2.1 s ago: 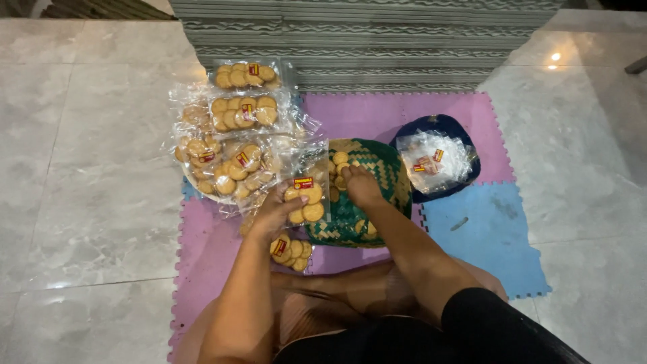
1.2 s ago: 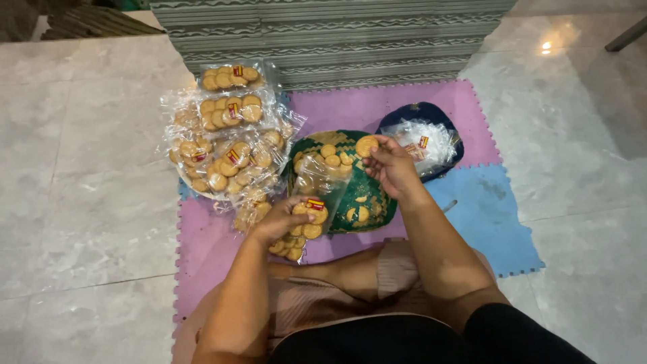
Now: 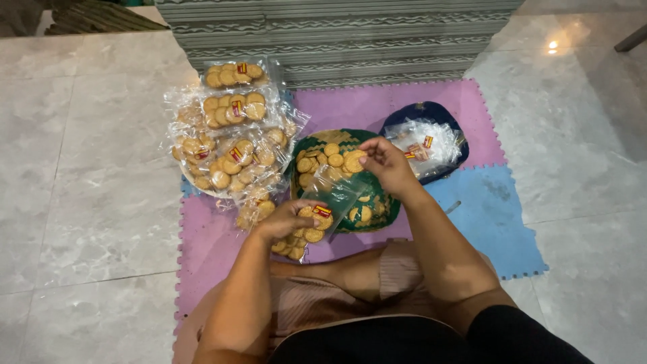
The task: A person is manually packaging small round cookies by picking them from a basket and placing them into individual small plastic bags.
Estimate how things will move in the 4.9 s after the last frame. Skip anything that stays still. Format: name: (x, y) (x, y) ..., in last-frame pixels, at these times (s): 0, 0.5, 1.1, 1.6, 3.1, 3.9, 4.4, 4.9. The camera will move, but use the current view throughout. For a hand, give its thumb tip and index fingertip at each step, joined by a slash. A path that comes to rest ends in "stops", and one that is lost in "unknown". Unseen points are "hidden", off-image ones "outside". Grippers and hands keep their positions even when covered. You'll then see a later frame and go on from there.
clear plastic bag of cookies: (322, 209) (322, 213) (318, 210) (317, 210) (326, 221) (291, 187) (294, 184) (302, 194)
small round cookie: (355, 161) (352, 164) (347, 176) (345, 179) (328, 211) (278, 174) (282, 173) (292, 183)
left hand: (317, 230)/(324, 208) (317, 230)/(324, 208) (314, 224)/(321, 203) (313, 222)/(319, 203) (329, 229)/(327, 217) (283, 180)/(283, 174) (288, 184)/(287, 174) (302, 193)/(300, 171)
right hand: (358, 160)/(360, 146) (356, 163)/(355, 150) (349, 181)/(349, 164) (348, 181)/(350, 171) (344, 212)/(338, 200) (340, 177)/(342, 176) (341, 188)/(336, 182) (350, 181)/(347, 172)

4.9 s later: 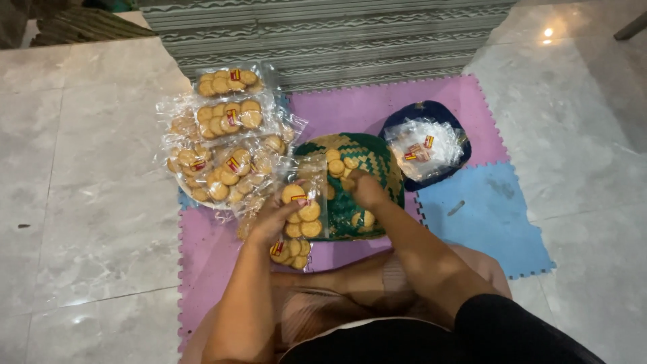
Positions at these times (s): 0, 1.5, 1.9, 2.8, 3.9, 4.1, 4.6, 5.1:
clear plastic bag of cookies: (303, 205) (316, 226) (312, 223) (313, 232) (315, 230) (316, 230) (314, 226) (294, 203)
small round cookie: (293, 194) (313, 218) (310, 213) (313, 220) (311, 217) (312, 217) (312, 216) (282, 194)
small round cookie: (348, 183) (343, 181) (337, 192) (333, 218) (328, 222) (328, 222) (327, 220) (297, 190)
left hand: (304, 204)/(301, 182) (321, 234)/(323, 217) (319, 226)/(320, 212) (316, 235)/(320, 207) (318, 234)/(319, 210) (318, 233)/(318, 210) (317, 226)/(320, 210) (284, 200)/(281, 187)
right hand: (351, 187)/(348, 178) (347, 177)/(340, 169) (341, 193)/(336, 182) (337, 221)/(326, 211) (335, 218)/(331, 210) (334, 216)/(332, 208) (338, 215)/(332, 212) (320, 213)/(322, 191)

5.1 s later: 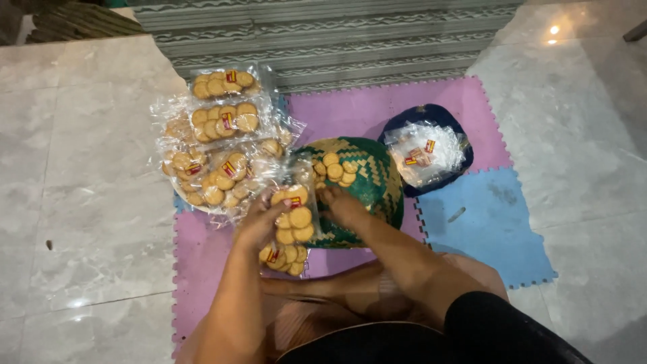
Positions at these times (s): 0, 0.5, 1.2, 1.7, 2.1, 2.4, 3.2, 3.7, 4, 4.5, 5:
clear plastic bag of cookies: (293, 207) (302, 219) (307, 231) (309, 231) (311, 230) (314, 229) (318, 232) (325, 231) (334, 233) stops
small round cookie: (281, 198) (295, 207) (302, 219) (303, 219) (306, 219) (309, 218) hidden hidden hidden hidden hidden
small round cookie: (297, 194) (311, 208) (317, 224) (318, 223) (320, 223) (325, 224) hidden hidden hidden hidden hidden
small round cookie: hidden (344, 177) (333, 176) (328, 188) (329, 199) (329, 206) (324, 215) stops
left hand: (284, 205)/(280, 191) (303, 213)/(303, 193) (310, 229)/(315, 202) (311, 229)/(315, 204) (312, 230)/(314, 208) (315, 233)/(317, 211) (323, 228)/(324, 212) (324, 212)/(323, 212) (330, 215)/(328, 203) (321, 207)/(319, 202) (314, 203)/(315, 203)
right hand: (321, 216)/(323, 194) (342, 181)/(344, 169) (335, 178)/(336, 162) (330, 191)/(329, 175) (337, 195)/(333, 189) (336, 206)/(331, 197) (333, 211)/(331, 199) (335, 198)/(346, 164) (330, 208)/(330, 199) (327, 208)/(326, 202) (328, 201)/(328, 198)

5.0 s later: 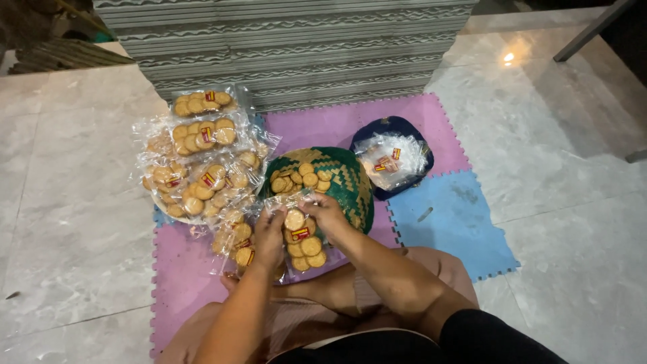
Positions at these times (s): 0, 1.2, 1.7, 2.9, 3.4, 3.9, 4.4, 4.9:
left hand: (284, 208)/(284, 208) (292, 215)/(293, 211) (283, 210)/(281, 209) (273, 213)/(270, 218) (285, 216)/(290, 218) (273, 211)/(272, 215) (284, 215)/(286, 213) (280, 213)/(281, 207)

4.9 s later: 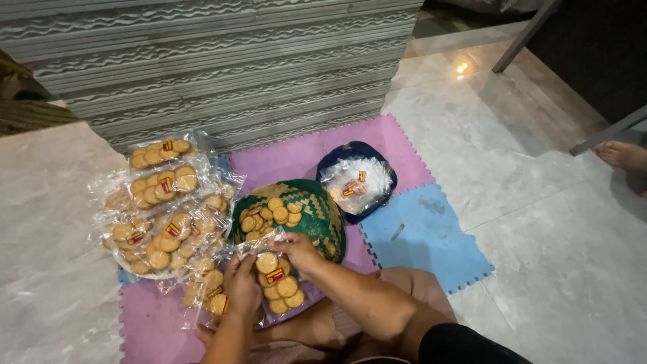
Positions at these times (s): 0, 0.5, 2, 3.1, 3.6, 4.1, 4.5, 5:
clear plastic bag of cookies: (277, 278) (277, 277) (282, 282) (182, 295) (128, 323) (153, 302) (163, 297) (168, 288)
small round cookie: (267, 262) (267, 260) (273, 266) (172, 286) (125, 315) (139, 299) (150, 288) (162, 274)
left hand: (251, 255)/(252, 248) (248, 255)/(245, 260) (259, 256)/(260, 251) (182, 270)/(178, 265) (134, 296)/(133, 297) (149, 275)/(138, 283) (154, 276)/(117, 288) (135, 277)/(144, 274)
right hand: (271, 245)/(272, 245) (278, 239)/(281, 241) (271, 255)/(271, 252) (267, 251)/(270, 250) (314, 199)/(313, 198) (373, 175)/(373, 172) (342, 198)/(361, 171) (352, 202)/(367, 172)

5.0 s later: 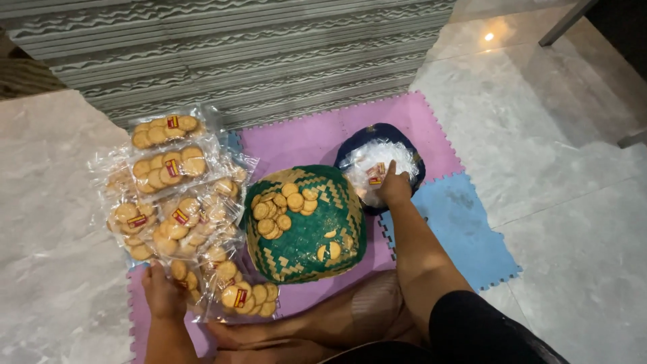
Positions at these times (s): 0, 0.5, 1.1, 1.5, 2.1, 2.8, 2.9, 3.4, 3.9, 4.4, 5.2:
clear plastic bag of cookies: (185, 284) (194, 296) (180, 304) (157, 322) (165, 329) stops
small round cookie: (179, 270) (183, 283) (166, 293) (143, 310) (157, 312) stops
empty clear plastic bag with red label: (374, 180) (389, 129) (349, 164) (346, 164) (302, 192) (310, 289) (298, 287) (299, 288) (295, 293) stops
left hand: (152, 264)/(161, 259) (146, 281)/(157, 272) (161, 272)/(153, 280) (137, 307)/(129, 303) (110, 280)/(96, 279) (293, 271)/(327, 261) (285, 272)/(307, 254) (262, 253)/(293, 256) (258, 253)/(296, 253) (257, 253)/(295, 255) (313, 287)/(312, 252)
right hand: (377, 192)/(396, 160) (402, 155)/(401, 147) (361, 188)/(369, 176) (358, 186)/(365, 174) (333, 200)/(334, 182) (297, 270)/(288, 245) (297, 261)/(283, 225) (294, 256)/(275, 238) (290, 259)/(277, 242) (290, 259)/(280, 248) (318, 287)/(322, 282)

